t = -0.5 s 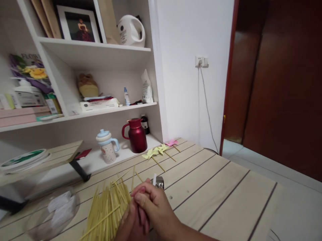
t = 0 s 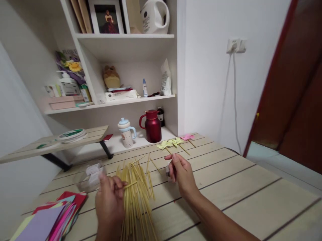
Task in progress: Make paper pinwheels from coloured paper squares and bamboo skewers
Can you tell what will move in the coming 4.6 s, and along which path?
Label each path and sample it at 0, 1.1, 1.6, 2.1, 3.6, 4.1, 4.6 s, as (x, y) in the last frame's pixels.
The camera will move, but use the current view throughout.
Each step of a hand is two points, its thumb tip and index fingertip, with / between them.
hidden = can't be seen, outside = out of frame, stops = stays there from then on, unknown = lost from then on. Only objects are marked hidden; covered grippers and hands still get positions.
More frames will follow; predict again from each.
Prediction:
purple paper square with diagonal cuts: (40, 224) (40, 224) (40, 224) (33, 228) (57, 180) (153, 168) (156, 169)
left hand: (106, 173)/(115, 188) outside/(24, 240) unknown
right hand: (174, 155)/(166, 161) (148, 190)/(148, 204) (147, 191)/(146, 206) (148, 189)/(145, 202) (142, 191)/(140, 205) (160, 169)/(148, 169) (159, 169)/(156, 168)

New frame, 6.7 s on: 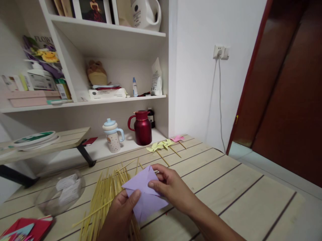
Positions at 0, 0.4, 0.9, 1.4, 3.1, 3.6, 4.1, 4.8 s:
purple paper square with diagonal cuts: (145, 192) (145, 192) (120, 184) (129, 185) (135, 184) (128, 182) (132, 187) (137, 185)
left hand: (143, 190)/(145, 187) (143, 189)/(146, 183) (125, 185)/(125, 182) (128, 183)/(130, 175) (135, 188)/(132, 177) (129, 187)/(122, 175) (130, 183)/(131, 176) (140, 202)/(128, 190)
right hand: (148, 183)/(146, 177) (152, 175)/(148, 167) (149, 189)/(138, 184) (143, 199)/(132, 200) (151, 178)/(147, 175) (146, 184)/(141, 178) (143, 187)/(143, 193) (146, 182)/(150, 187)

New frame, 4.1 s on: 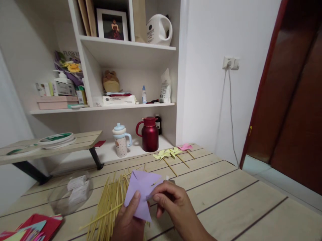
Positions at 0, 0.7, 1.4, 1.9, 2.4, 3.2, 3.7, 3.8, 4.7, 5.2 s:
purple paper square with diagonal cuts: (141, 193) (146, 192) (145, 195) (146, 194) (145, 196) (149, 201) (151, 203) (149, 203) (156, 188) (153, 194)
left hand: (140, 189)/(140, 182) (148, 211)/(137, 196) (150, 201)/(147, 193) (151, 210)/(147, 198) unknown
right hand: (153, 195)/(152, 201) (156, 190)/(159, 195) (154, 195)/(158, 202) (156, 193)/(160, 200) (155, 195)/(160, 201) (154, 203)/(155, 180) (156, 201)/(158, 199) (155, 203)/(158, 199) (160, 185)/(159, 185) (157, 190)/(156, 190)

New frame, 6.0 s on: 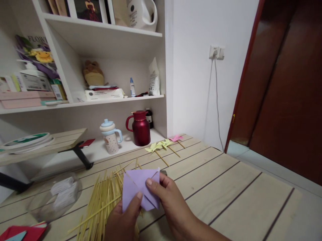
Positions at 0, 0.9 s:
purple paper square with diagonal cuts: (140, 189) (127, 190)
left hand: (140, 209)/(142, 196) (133, 201)/(133, 194)
right hand: (148, 179)/(147, 181) (147, 189)/(137, 194)

